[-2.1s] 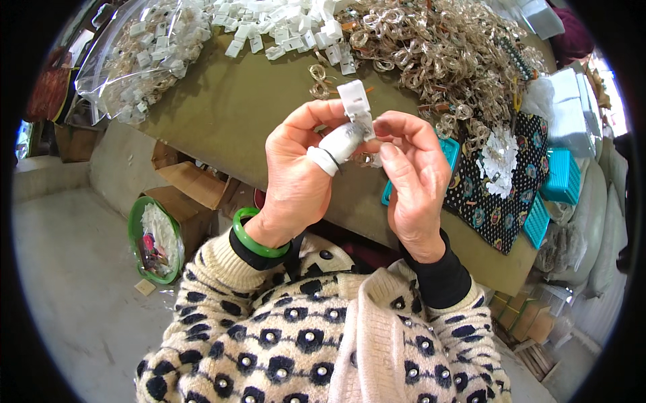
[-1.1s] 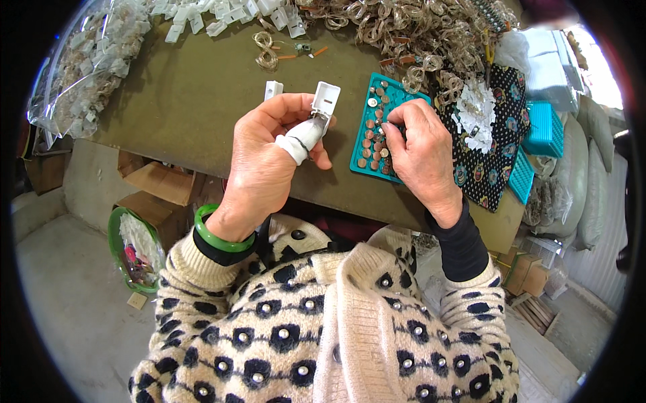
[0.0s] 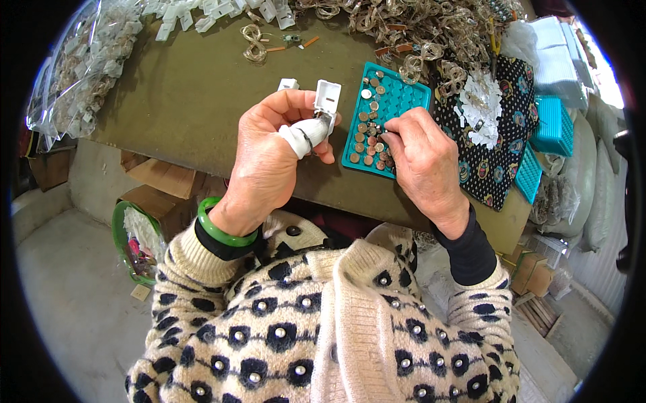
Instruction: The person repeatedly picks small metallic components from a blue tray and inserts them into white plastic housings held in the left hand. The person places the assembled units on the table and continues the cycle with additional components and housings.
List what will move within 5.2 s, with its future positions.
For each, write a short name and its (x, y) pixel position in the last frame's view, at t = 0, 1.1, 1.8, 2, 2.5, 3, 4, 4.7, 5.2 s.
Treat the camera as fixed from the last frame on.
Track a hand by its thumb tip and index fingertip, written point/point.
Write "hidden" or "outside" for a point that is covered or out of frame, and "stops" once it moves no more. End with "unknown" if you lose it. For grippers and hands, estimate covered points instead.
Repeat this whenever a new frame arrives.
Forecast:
white hinged plastic housing: (326, 104) (331, 98) (335, 105) (334, 102) (309, 101) (325, 94) (328, 106) (318, 110) (316, 110)
small silver button cell: hidden (383, 127) (337, 116) (328, 118) hidden hidden hidden hidden hidden
small silver button cell: hidden hidden hidden hidden (392, 152) (369, 116) (325, 124) hidden hidden
left hand: (325, 120)/(323, 102) (322, 124)/(329, 88) (331, 131)/(331, 104) (325, 130)/(329, 100) (297, 117)/(308, 99) (299, 108)/(318, 90) (303, 127)/(314, 111) (285, 117)/(301, 99) (288, 112)/(298, 97)
right hand: (387, 139)/(393, 131) (390, 134)/(388, 123) (350, 122)/(347, 109) (343, 121)/(338, 111) (401, 154)/(401, 143) (375, 120)/(377, 112) (330, 116)/(335, 88) (339, 94)/(335, 74) (312, 133)/(306, 88)

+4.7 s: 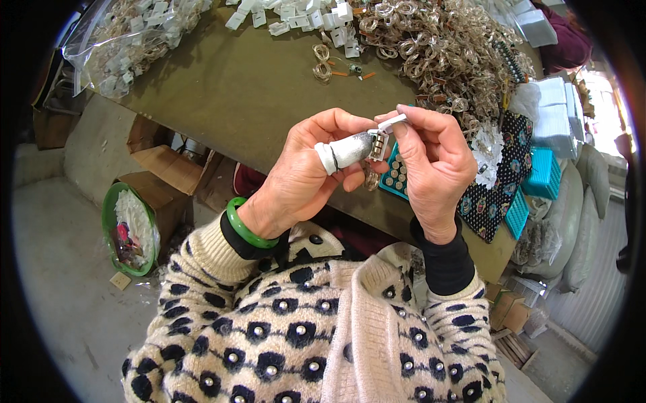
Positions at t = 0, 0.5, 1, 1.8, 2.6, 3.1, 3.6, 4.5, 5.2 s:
white hinged plastic housing: (382, 137) (382, 137) (374, 143) (364, 133) (320, 99) (362, 136) (369, 148) (347, 138) (290, 78)
coiled clear wire light string: (370, 178) hidden hidden hidden (321, 120) (340, 144) (358, 167) (359, 180) hidden
closed white housing with wire coil: (351, 115) (351, 115) (351, 115) (351, 115) (351, 115) (351, 115) (351, 115) (351, 115) (346, 158)
thin white plastic tab: hidden hidden hidden hidden (472, 148) (441, 167) (378, 145) hidden hidden
left hand: (361, 136)/(370, 125) (361, 132)/(365, 122) (358, 131)/(358, 135) (350, 125)/(345, 132) (293, 104)/(314, 74) (336, 129)/(350, 110) (347, 129)/(361, 129) (328, 120)/(349, 118) (329, 143)/(348, 129)
right hand: (397, 128)/(399, 111) (372, 154)/(383, 118) (362, 143)/(374, 121) (365, 140)/(359, 106) (464, 158)/(468, 151) (446, 172)/(449, 169) (379, 147)/(386, 144) (390, 134)/(392, 132) (355, 78)/(355, 76)

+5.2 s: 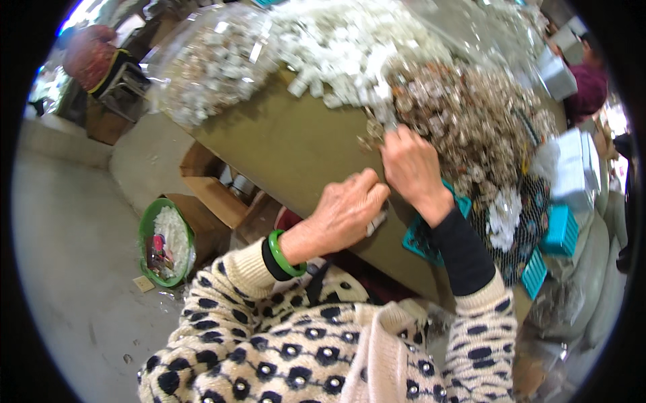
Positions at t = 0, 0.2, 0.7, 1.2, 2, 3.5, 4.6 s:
white hinged plastic housing: (340, 152) (327, 136) hidden hidden hidden hidden hidden
coiled clear wire light string with circuit board: (372, 135) (389, 150) (423, 167) (430, 205) (415, 233) (425, 272) (416, 259)
left hand: (365, 204)/(382, 194) (334, 146)/(334, 119) (334, 150)/(334, 125) (385, 198)/(386, 189) (400, 236)/(407, 229) (397, 263)/(393, 266) (349, 144)/(355, 134)
right hand: (392, 149)/(392, 147) (402, 152)/(402, 149) (414, 169)/(404, 154) (456, 202)/(456, 173) (417, 240)/(420, 230) (425, 268)/(431, 267) (416, 240)/(416, 236)

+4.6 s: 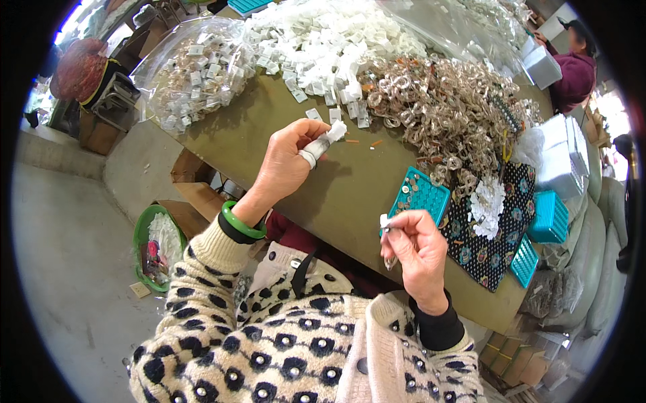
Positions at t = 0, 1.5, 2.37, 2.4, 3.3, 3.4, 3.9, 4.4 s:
coiled clear wire light string with circuit board: (389, 247) (395, 248) (402, 253) (402, 254) (403, 257) (403, 253) (394, 257) (395, 256)
white hinged plastic housing: (336, 131) (378, 186) (386, 192) (387, 193) (385, 199) (384, 198) (378, 195) (376, 197)
left hand: (324, 141)/(328, 131) (365, 205)/(373, 184) (377, 215)/(379, 194) (378, 216)/(380, 194) (377, 223)/(378, 202) (376, 222)/(375, 202) (372, 220)/(371, 199) (371, 219)/(367, 203)
right hand: (390, 229)/(391, 226) (392, 209)/(395, 208) (399, 211)/(399, 210) (400, 210)/(399, 210) (399, 217)/(398, 213) (399, 215)/(399, 215) (391, 216)/(391, 213) (391, 212)/(389, 213)

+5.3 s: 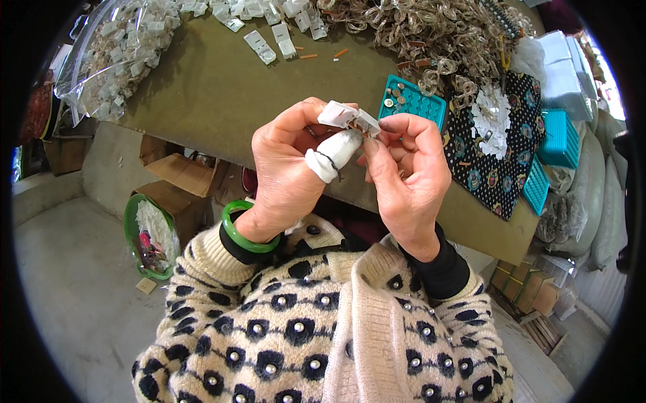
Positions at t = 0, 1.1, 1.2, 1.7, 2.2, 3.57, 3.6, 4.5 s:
coiled clear wire light string with circuit board: (389, 151) (378, 146) (352, 145) (356, 168) (328, 192) (352, 203) (353, 203) hidden
white hinged plastic housing: (349, 118) (332, 112) (329, 109) (350, 117) (328, 132) (382, 148) (383, 148) (393, 153)
small silver button cell: hidden hidden hidden hidden hidden (420, 172) (421, 171) (386, 166)
left hand: (355, 136)/(347, 112) (321, 119)/(339, 104) (322, 117)/(333, 96) (347, 144)/(350, 120) (310, 152)/(327, 125) (369, 167)/(377, 140) (371, 168)/(379, 141) (380, 178)/(385, 150)
right hand: (367, 141)/(384, 125) (359, 137)/(361, 141) (361, 138)/(356, 141) (367, 142)/(359, 129) (426, 146)/(430, 142) (423, 174)/(424, 167) (422, 174)/(424, 166) (396, 172)/(400, 162)

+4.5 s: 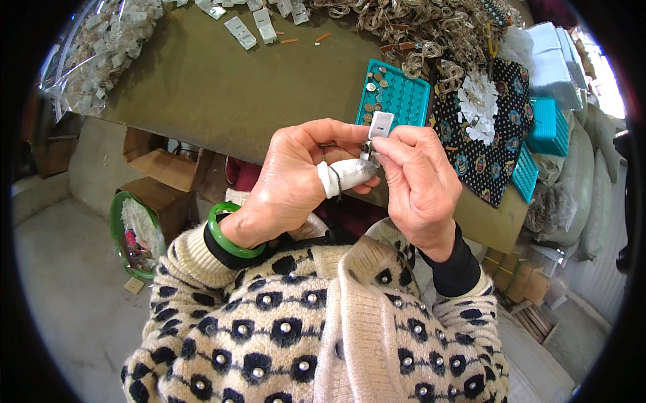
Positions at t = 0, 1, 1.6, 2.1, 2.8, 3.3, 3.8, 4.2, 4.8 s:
coiled clear wire light string with circuit board: hidden hidden (346, 190) hidden hidden (352, 184) (355, 200) (356, 196) (347, 162)
white hinged plastic housing: (376, 135) (361, 128) (378, 129) (373, 135) (359, 134) (357, 136) (367, 155) (376, 161) (347, 136)
small silver button cell: hidden (390, 137) (388, 136) (371, 145) (355, 142) hidden hidden hidden hidden
left hand: (363, 161)/(368, 133) (334, 131)/(353, 119) (352, 136)/(368, 121) (351, 141)/(362, 129) (332, 132)/(347, 121) (332, 141)/(338, 125) (348, 140)/(347, 142) (360, 147)/(353, 155) (307, 136)/(332, 111)
right hand: (380, 155)/(384, 144) (395, 146)/(396, 134) (389, 140)/(398, 131) (374, 151)/(385, 139) (377, 122)/(373, 101) (360, 140)/(357, 121) (343, 161)/(356, 127) (351, 159)/(374, 135) (468, 117)/(470, 111)

